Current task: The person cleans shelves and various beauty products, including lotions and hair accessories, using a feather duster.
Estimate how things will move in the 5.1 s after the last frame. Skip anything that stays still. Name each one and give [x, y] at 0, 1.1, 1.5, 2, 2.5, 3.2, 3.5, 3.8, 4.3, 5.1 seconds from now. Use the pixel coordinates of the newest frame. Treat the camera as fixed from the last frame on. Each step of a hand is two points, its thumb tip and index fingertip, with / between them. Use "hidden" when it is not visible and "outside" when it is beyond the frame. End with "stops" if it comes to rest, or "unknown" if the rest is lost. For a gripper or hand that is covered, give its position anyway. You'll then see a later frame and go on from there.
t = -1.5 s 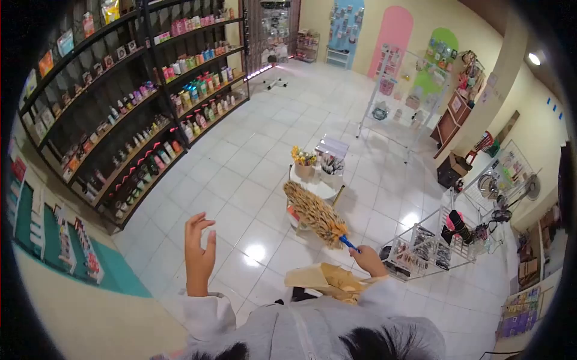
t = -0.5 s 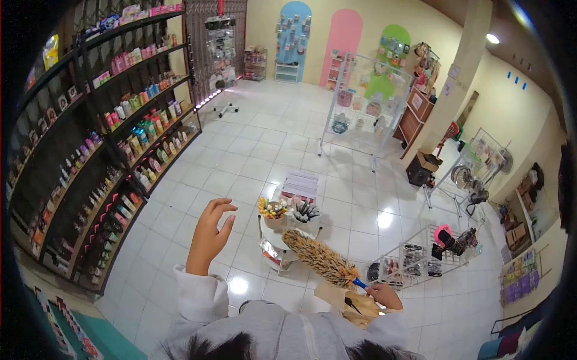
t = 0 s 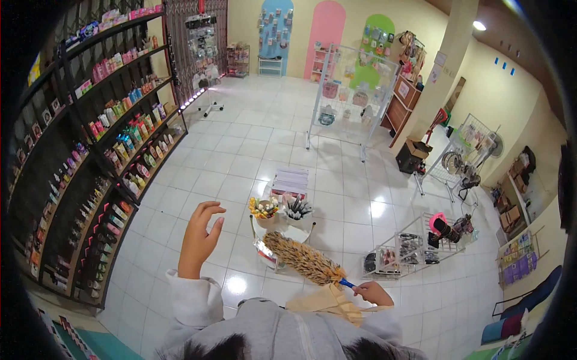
brown feather duster with blue handle: [308, 261] [308, 258] [311, 256] [332, 259] [336, 245] [333, 260] [321, 269] [316, 264] [293, 258] [348, 253]
left hand: [221, 220]/[222, 212] [221, 230]/[223, 223] [225, 232]/[225, 225] [224, 235]/[225, 228] [230, 236]/[230, 229] [230, 237]/[231, 230] [225, 238]/[226, 232] [226, 239]/[226, 234] [229, 242]/[228, 237] [232, 244]/[231, 238]
right hand: [354, 289]/[357, 296] [356, 283]/[360, 288] [355, 283]/[359, 289] [375, 284]/[377, 292] [363, 278]/[368, 281] [368, 286]/[372, 292] [369, 289]/[374, 294] [360, 284]/[364, 289] [336, 281]/[340, 288] [382, 280]/[386, 285]

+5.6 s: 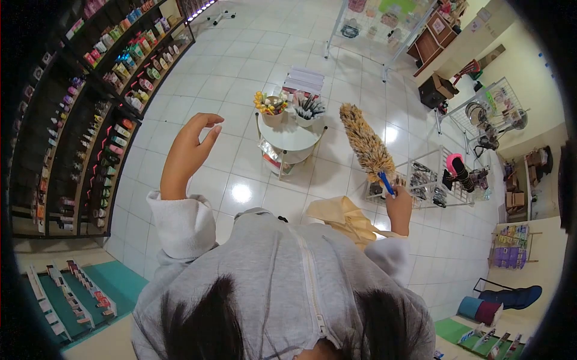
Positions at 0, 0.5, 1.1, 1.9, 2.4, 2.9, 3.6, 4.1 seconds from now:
brown feather duster with blue handle: [367, 144] [351, 153] [338, 176] [366, 167] [329, 168] [310, 178] [305, 179] [232, 158]
left hand: [219, 128]/[220, 122] [229, 126]/[229, 120] [234, 125]/[235, 118] [225, 129]/[226, 122] [210, 141]/[210, 133] unknown
right hand: [389, 194]/[394, 189] [376, 200]/[380, 193] [383, 223]/[385, 214] [392, 206]/[396, 197] [355, 194]/[357, 187] [333, 201]/[331, 193] [335, 199]/[335, 195] [275, 177]/[277, 167]

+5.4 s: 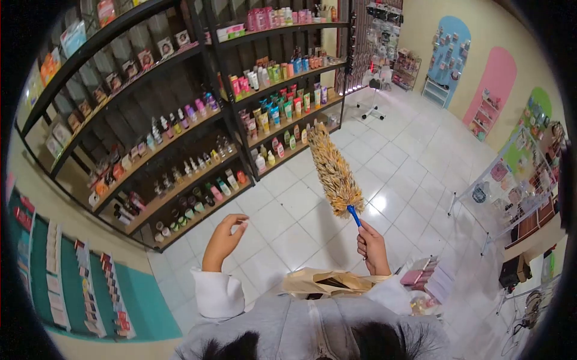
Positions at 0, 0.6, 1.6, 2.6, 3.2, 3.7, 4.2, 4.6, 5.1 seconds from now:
brown feather duster with blue handle: [336, 174] [359, 138] [395, 92] [384, 68] [361, 65] [353, 68] [339, 68] [337, 67] [335, 64]
strip of black Posh sachets: hidden [349, 45] [349, 45] [349, 45] [349, 45] [338, 41] [342, 49] [345, 52] [351, 52]
left hand: [246, 224]/[246, 218] [270, 139]/[272, 137] [333, 79]/[333, 79] [351, 53]/[348, 51] [353, 45]/[346, 41] [345, 48]/[340, 48] [345, 58]/[341, 58] [346, 58]/[341, 57] [342, 55]/[337, 54]
right hand: [360, 229]/[358, 221] [383, 174]/[380, 171] [400, 109]/[402, 112] [394, 75]/[395, 77] [374, 68]/[373, 70] [364, 70]/[362, 71] [351, 70]/[349, 71] [348, 68]/[346, 70] [341, 64]/[341, 66]

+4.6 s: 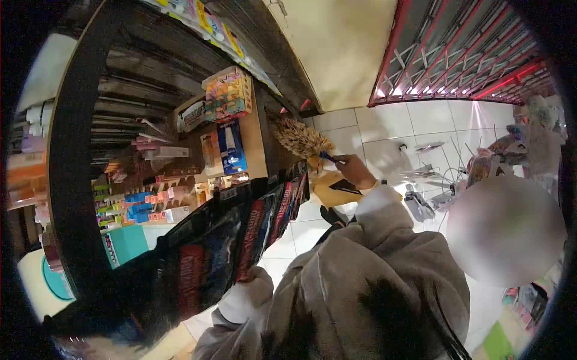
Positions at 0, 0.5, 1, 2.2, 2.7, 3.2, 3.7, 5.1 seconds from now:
brown feather duster with blue handle: [304, 141] [291, 139] [282, 119] [277, 123] [280, 104] [293, 130] [299, 136] [380, 266]
strip of black Posh sachets: [209, 256] [241, 260] [235, 237] [232, 232] [220, 245] [205, 254] [190, 246] [94, 149]
left hand: [219, 255]/[201, 251] [216, 235]/[197, 230] [227, 221]/[205, 219] [231, 227]/[207, 225] [230, 228]/[206, 225] [228, 227]/[202, 222] [229, 223]/[202, 216] [217, 216]/[178, 222]
right hand: [338, 165]/[333, 160] [316, 143]/[320, 142] [307, 119]/[308, 117] [294, 121]/[289, 119] [304, 105]/[298, 103] [328, 122]/[326, 122] [342, 129]/[339, 130] [394, 286]/[396, 277]

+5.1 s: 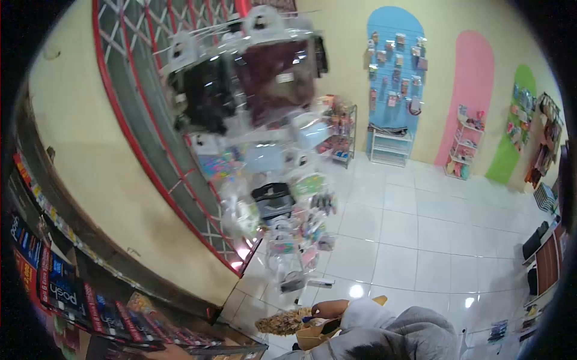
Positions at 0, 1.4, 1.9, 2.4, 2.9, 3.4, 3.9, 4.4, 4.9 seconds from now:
brown feather duster with blue handle: [285, 321] [475, 160] [467, 134] [452, 114] [466, 119] [469, 120] [476, 124] [479, 125] [481, 123]
left hand: [156, 341]/[139, 349] [429, 146]/[429, 139] [427, 129]/[426, 123] [420, 119]/[419, 115] [433, 108]/[433, 106] [444, 105]/[445, 104] [462, 118]/[463, 116] [466, 124]/[467, 121] [468, 123]/[466, 120]
right hand: [311, 317]/[310, 315] [479, 190]/[480, 189] [470, 155]/[470, 156] [461, 133]/[461, 133] [467, 130]/[466, 131] [474, 129]/[475, 131] [484, 129]/[484, 130] [488, 126]/[489, 128] [490, 124]/[491, 126]

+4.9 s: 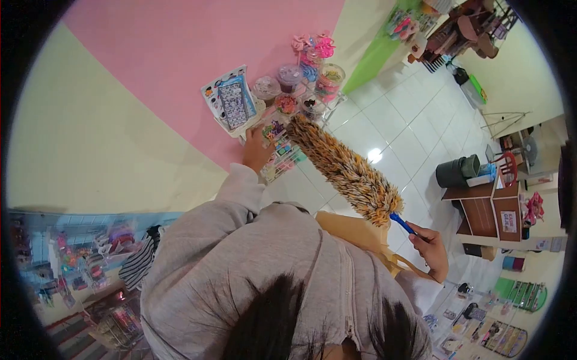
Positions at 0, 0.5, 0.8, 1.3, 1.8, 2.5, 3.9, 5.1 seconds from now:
brown feather duster with blue handle: [348, 173] [334, 166] [329, 160] [326, 159] [339, 166] [335, 176] [336, 160] [377, 167]
small packet of colorful hair clips: [273, 130] [245, 149] [242, 151] [234, 158] [244, 152] [262, 156] [261, 145] [273, 137]
left hand: [274, 142]/[263, 124] [248, 161]/[233, 147] [247, 162]/[231, 149] [243, 168]/[223, 157] [252, 163]/[234, 149] [269, 161]/[262, 145] [268, 158]/[240, 133] [276, 150]/[264, 131]
right hand: [409, 238]/[407, 226] [409, 217]/[403, 205] [402, 212]/[397, 201] [398, 209]/[394, 198] [415, 224]/[410, 213] [417, 227]/[411, 217] [417, 217]/[410, 214] [443, 240]/[439, 230]

